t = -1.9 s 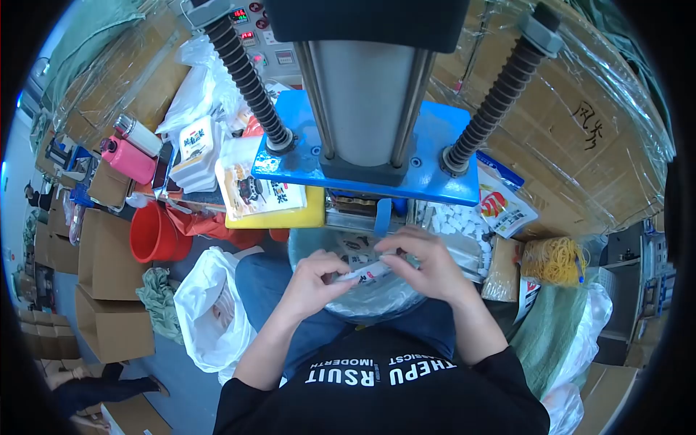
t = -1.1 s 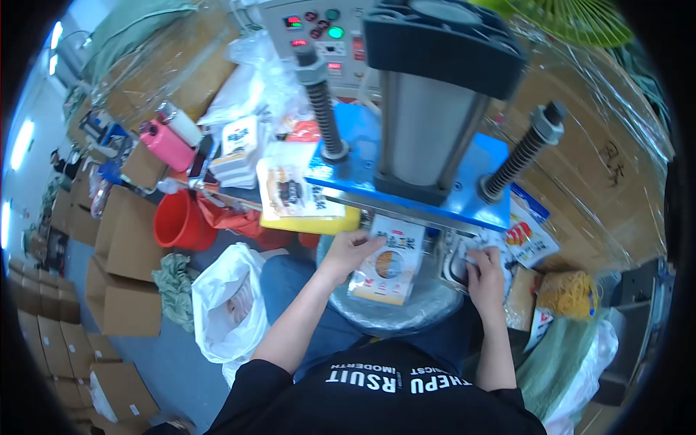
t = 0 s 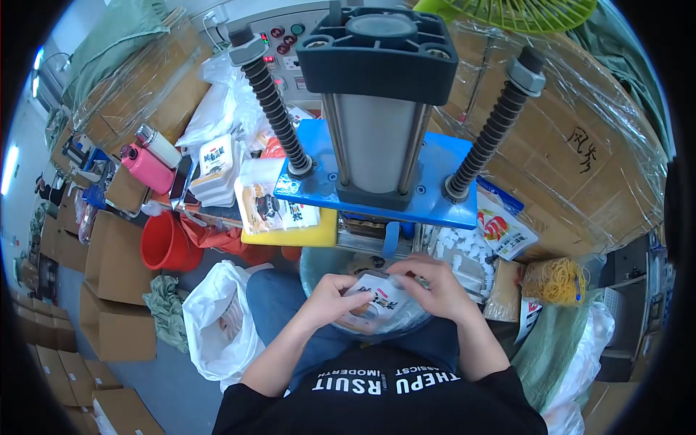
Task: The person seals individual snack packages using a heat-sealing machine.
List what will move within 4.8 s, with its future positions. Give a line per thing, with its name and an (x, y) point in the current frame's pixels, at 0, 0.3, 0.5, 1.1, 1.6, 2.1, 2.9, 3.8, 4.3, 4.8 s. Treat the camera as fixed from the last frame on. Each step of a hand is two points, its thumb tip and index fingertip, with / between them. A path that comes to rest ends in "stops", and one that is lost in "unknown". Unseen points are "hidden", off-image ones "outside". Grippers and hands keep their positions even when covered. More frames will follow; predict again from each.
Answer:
printed snack pouch: (370, 301) (378, 294) (374, 307) (369, 266) (366, 266) hidden hidden hidden hidden hidden
printed snack pouch: (277, 208) (277, 208) (277, 208) (277, 208) (289, 231) (368, 283) (370, 280) hidden hidden hidden
printed snack pouch: hidden hidden hidden hidden hidden (278, 207) (293, 235) (377, 304) (370, 289) (371, 262)
white plastic spout: hidden hidden hidden hidden (470, 250) (400, 274) hidden hidden hidden hidden
white plastic spout: hidden hidden hidden hidden hidden hidden (438, 261) (412, 282) (383, 240) (379, 238)
left hand: (371, 298)/(370, 294) (378, 295)/(368, 297) (375, 298)/(377, 295) (365, 245)/(366, 246) (290, 256)/(287, 241) (353, 291)/(347, 286) (288, 252)/(292, 243) (371, 310)/(367, 308) (364, 273)/(367, 270) (318, 234)/(310, 220)
right hand: (404, 281)/(396, 271) (414, 276)/(405, 266) (402, 281)/(395, 260) (457, 266)/(454, 252) (470, 257)/(471, 243) (411, 271)/(403, 262) (446, 259)/(444, 251) (417, 277)/(409, 270) (436, 268)/(431, 249) (446, 257)/(447, 245)

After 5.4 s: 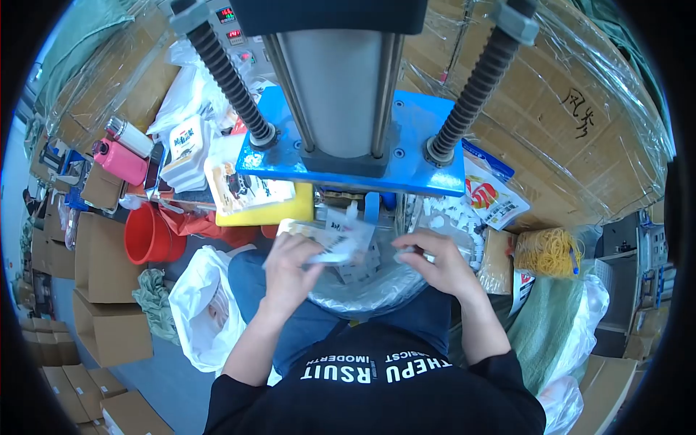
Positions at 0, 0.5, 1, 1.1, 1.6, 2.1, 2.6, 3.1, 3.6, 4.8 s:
printed snack pouch: (313, 243) (363, 283) (348, 243) (348, 243) (347, 239) hidden hidden hidden hidden hidden
printed snack pouch: (250, 185) (250, 185) (250, 185) (250, 185) (270, 212) (355, 272) (350, 243) (347, 239) hidden hidden
printed snack pouch: hidden hidden hidden hidden hidden (253, 191) (253, 191) (264, 202) (347, 266) (349, 239)
white plastic spout: (403, 253) (375, 221) (352, 195) hidden hidden hidden hidden hidden hidden hidden
white plastic spout: hidden hidden hidden hidden (439, 222) (382, 250) hidden hidden hidden hidden
white plastic spout: hidden hidden hidden hidden hidden hidden hidden (438, 210) (376, 253) hidden
left hand: (315, 259)/(316, 248) (356, 285)/(345, 287) (340, 222)/(343, 220) (339, 220)/(343, 219) (269, 232)/(271, 217) (347, 280)/(341, 275) (345, 224)/(349, 222) (270, 228)/(267, 209) (333, 272)/(329, 266) (295, 210)/(283, 195)
right hand: (404, 257)/(402, 247) (388, 266)/(383, 259) (437, 232)/(436, 218) (440, 230)/(440, 219) (441, 225)/(437, 214) (381, 258)/(376, 242) (424, 219)/(425, 207) (445, 216)/(445, 207) (384, 253)/(374, 242) (447, 222)/(447, 212)

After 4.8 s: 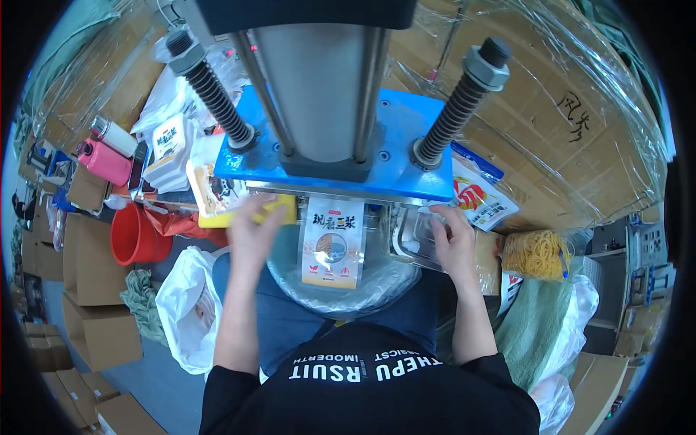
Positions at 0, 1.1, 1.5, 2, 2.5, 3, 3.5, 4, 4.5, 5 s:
printed snack pouch: (217, 189) (330, 266) (332, 244) (332, 241) hidden hidden hidden hidden hidden hidden
printed snack pouch: hidden (229, 187) (229, 187) (250, 205) (342, 285) (335, 243) (333, 242) hidden hidden hidden
printed snack pouch: hidden hidden hidden hidden (234, 190) (234, 190) (252, 210) (339, 283) (335, 241) (331, 245)
printed snack pouch: hidden hidden hidden hidden hidden hidden hidden (233, 187) (233, 187) (246, 205)
white plastic spout: (433, 214) (340, 206) hidden hidden hidden hidden hidden hidden hidden hidden
white plastic spout: hidden hidden hidden hidden hidden hidden (423, 227) (362, 260) hidden hidden
left hand: (277, 212)/(265, 197) (325, 247)/(329, 243) (317, 224)/(317, 220) (249, 230)/(251, 218) (334, 288)/(334, 284) (326, 223)/(330, 223) (250, 233)/(251, 219) (331, 285)/(329, 283) (325, 225)/(327, 224) (252, 238)/(250, 218)
right hand: (434, 224)/(434, 213) (388, 245)/(386, 225) (425, 238)/(426, 227) (434, 226)/(435, 218) (369, 263)/(360, 252) (412, 245)/(411, 231) (422, 234)/(420, 217) (365, 260)/(358, 243) (427, 229)/(424, 217) (435, 223)/(434, 214)

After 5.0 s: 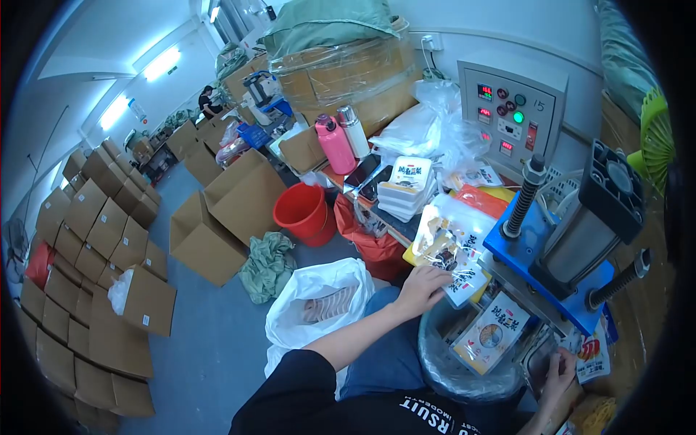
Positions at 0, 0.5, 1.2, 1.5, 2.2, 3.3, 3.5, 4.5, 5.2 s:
printed snack pouch: (451, 266) (495, 352) (493, 333) (491, 333) hidden hidden hidden hidden hidden
printed snack pouch: hidden (470, 248) (470, 248) (470, 248) (501, 358) (495, 330) (495, 330) hidden hidden
printed snack pouch: hidden hidden hidden hidden (475, 262) (476, 267) (497, 293) (538, 324) (538, 324)
printed snack pouch: hidden hidden hidden hidden hidden hidden (458, 245) (458, 245) (479, 316)
white plastic spout: hidden hidden hidden (558, 353) (516, 355) hidden hidden hidden hidden
white plastic spout: hidden hidden hidden hidden hidden (554, 352) (532, 359) hidden hidden
left hand: (442, 293)/(453, 279) (479, 354)/(483, 345) (495, 315)/(497, 314) (454, 290)/(464, 268) (479, 361)/(478, 359) (450, 280)/(454, 274) (464, 306)/(466, 299) (485, 305)/(485, 299) (471, 333)/(479, 324)
right hand: (556, 358)/(559, 351) (523, 357)/(530, 340) (549, 364)/(556, 356) (556, 358)/(562, 350) (515, 360)/(514, 348) (551, 358)/(559, 347) (536, 363)/(539, 353) (551, 363)/(557, 354) (532, 362)/(534, 355)

